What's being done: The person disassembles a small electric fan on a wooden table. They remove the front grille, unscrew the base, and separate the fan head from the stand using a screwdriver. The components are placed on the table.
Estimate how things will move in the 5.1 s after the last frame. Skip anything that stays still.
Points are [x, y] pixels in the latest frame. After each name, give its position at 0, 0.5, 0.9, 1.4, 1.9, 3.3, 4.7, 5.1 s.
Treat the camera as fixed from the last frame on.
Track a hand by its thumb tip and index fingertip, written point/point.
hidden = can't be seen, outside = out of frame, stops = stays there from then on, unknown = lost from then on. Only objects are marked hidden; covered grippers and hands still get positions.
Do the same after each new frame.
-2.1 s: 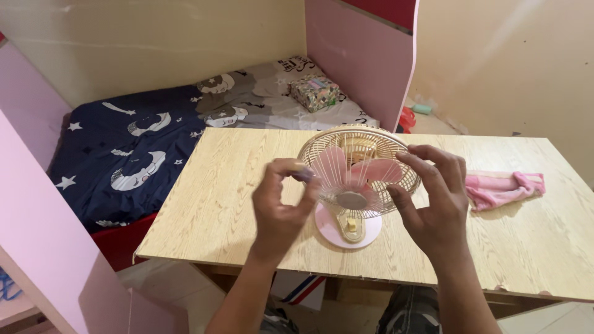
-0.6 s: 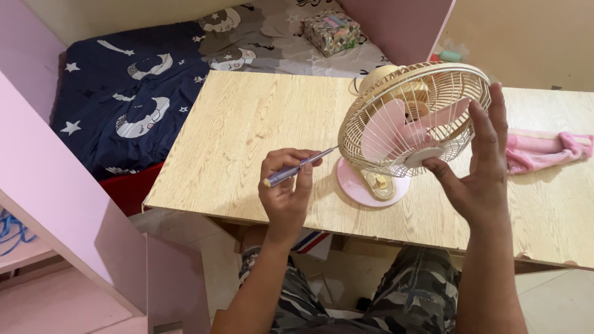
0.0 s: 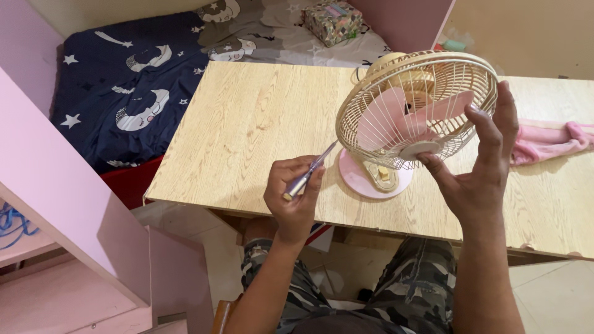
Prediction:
round wire front grille: [419, 119] [418, 116] [415, 117] [415, 115] [418, 105] [414, 110] stops
blue screwdriver: [307, 173] [296, 158] [298, 160] [297, 151] [293, 132] [302, 162] [313, 172] [308, 161]
left hand: [321, 169]/[308, 171] [306, 152]/[295, 155] [308, 151]/[295, 154] [308, 143]/[296, 144] [303, 123]/[301, 126] [305, 155]/[303, 157] [321, 163]/[319, 164] [314, 153]/[313, 156]
right hand: [412, 157]/[468, 113] [414, 154]/[457, 121] [390, 167]/[432, 128] [395, 158]/[431, 128] [398, 147]/[438, 114] [395, 155]/[433, 127] [391, 155]/[428, 126] [392, 155]/[429, 124]

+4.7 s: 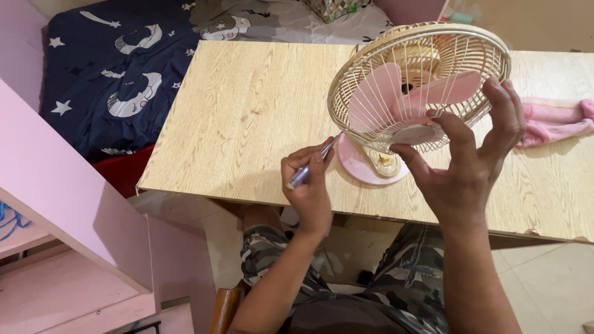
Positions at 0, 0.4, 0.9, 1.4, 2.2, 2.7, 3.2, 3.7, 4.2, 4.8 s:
small pink and cream desk fan: [406, 103] [406, 101] [404, 98] [406, 101] [411, 103] [411, 103] [427, 102] [412, 107] [406, 105] [404, 104]
round wire front grille: [419, 99] [420, 98] [420, 93] [420, 99] [422, 99] [422, 99] [436, 100] [415, 103] [405, 103] [406, 103]
blue screwdriver: [310, 165] [305, 154] [301, 146] [301, 150] [385, 178] [417, 172] [583, 144] [580, 122] [575, 151] [565, 150]
left hand: [318, 155]/[317, 157] [311, 145]/[310, 148] [305, 132]/[304, 138] [305, 142]/[303, 145] [390, 205]/[371, 172] [383, 180]/[392, 156] [422, 153]/[393, 70] [405, 150]/[354, 50] [391, 148]/[348, 37] [390, 150]/[351, 40]
right hand: [394, 147]/[435, 115] [394, 146]/[436, 112] [401, 144]/[442, 111] [396, 146]/[441, 121] [390, 200]/[413, 172] [433, 181]/[449, 171] outside outside outside [584, 172]/outside

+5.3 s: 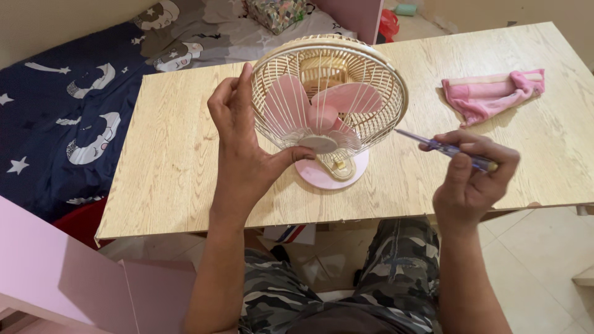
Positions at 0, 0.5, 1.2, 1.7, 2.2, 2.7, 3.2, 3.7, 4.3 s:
blue screwdriver: [447, 149] [424, 161] [420, 152] [419, 153] [479, 133] [385, 135] [376, 135] [373, 151] [379, 183]
left hand: [320, 162]/[248, 71] [322, 160]/[247, 70] [320, 159]/[247, 70] [321, 158]/[249, 73] [323, 158]/[249, 71] [330, 155]/[262, 86] [326, 157]/[269, 105] [319, 152]/[268, 114] [318, 148]/[275, 122]
right hand: [462, 155]/[474, 150] [435, 167]/[448, 161] [447, 148]/[447, 144] [435, 151]/[445, 145] [521, 137]/[528, 137] [415, 129]/[413, 118] [402, 131]/[409, 122] [397, 142]/[405, 136] [395, 184]/[393, 174]

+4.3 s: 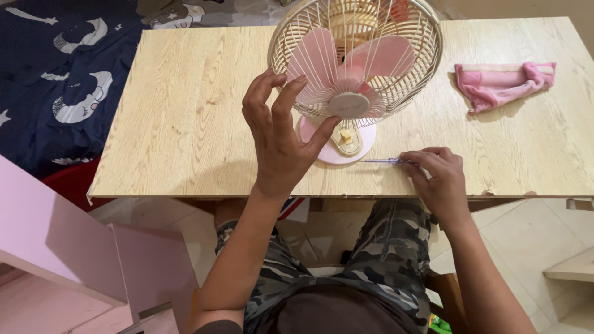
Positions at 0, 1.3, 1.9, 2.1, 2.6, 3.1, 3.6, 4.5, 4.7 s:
round wire front grille: [353, 70] [355, 73] [365, 74] [364, 75] [364, 77] [357, 82] [266, 122] [221, 112] [215, 108]
left hand: [338, 118]/[302, 82] [328, 135]/[299, 83] [328, 131]/[316, 96] [327, 132]/[319, 96] [322, 131]/[320, 96] [312, 143]/[310, 103] [240, 191]/[204, 141] [209, 146]/[185, 93] [202, 138]/[184, 87]
right hand: [404, 166]/[403, 156] [376, 129]/[407, 88] [375, 132]/[410, 100] [378, 134]/[409, 101] [380, 131]/[405, 105] [378, 140]/[406, 114] [303, 175]/[316, 140] [234, 126]/[235, 90] [226, 120]/[230, 86]

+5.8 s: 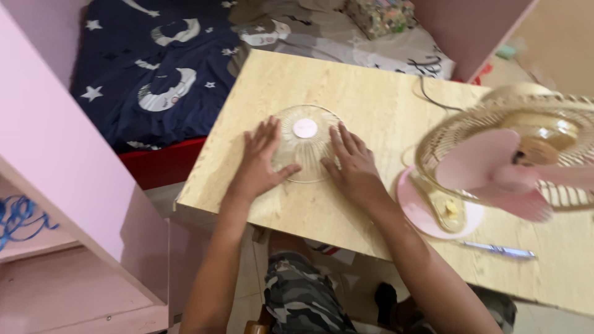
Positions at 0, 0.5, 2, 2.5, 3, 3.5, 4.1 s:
small pink and cream desk fan: [499, 173] [499, 173] [464, 125] [469, 105] [471, 103] [480, 106] [480, 106]
blue screwdriver: [498, 250] [498, 250] [498, 250] [498, 250] [498, 250] [498, 250] [488, 212]
left hand: [301, 166]/[277, 117] [339, 188]/[333, 150] [427, 208]/[425, 145] [428, 192]/[426, 127] [437, 172]/[425, 122] [414, 132]/[405, 101] [457, 225]/[462, 206]
right hand: [323, 161]/[334, 125] [357, 223]/[359, 181] [442, 195]/[444, 166] [443, 178]/[447, 146] [461, 170]/[462, 148] [496, 250]/[487, 222] [494, 223]/[490, 213]

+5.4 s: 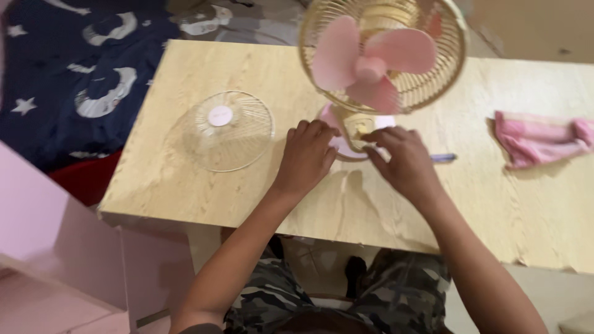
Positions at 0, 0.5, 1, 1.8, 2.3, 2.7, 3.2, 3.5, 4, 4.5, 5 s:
round wire front grille: [228, 130] [228, 130] [228, 125] [216, 86] stops
small yellow switch knob: [361, 131] [361, 131] [361, 131] [361, 131] [361, 131] [361, 131] [371, 135] [371, 135] [361, 142] [299, 169] [232, 172]
left hand: [333, 151]/[336, 135] [228, 168]/[211, 134] [228, 168]/[201, 114] [221, 123]/[194, 74] [266, 157]/[259, 123] [334, 165]/[337, 140] [362, 146]/[362, 134] [366, 143]/[364, 132] [359, 145]/[360, 136] [299, 174]/[296, 165] [232, 177]/[229, 169]
right hand: [366, 150]/[363, 138] [261, 169]/[262, 122] [241, 161]/[243, 111] [235, 114]/[235, 76] [290, 157]/[287, 140] [367, 156]/[366, 143] [377, 146]/[377, 132] [376, 144]/[376, 136] [367, 145]/[368, 140] [304, 174]/[304, 165] [239, 176]/[238, 168]

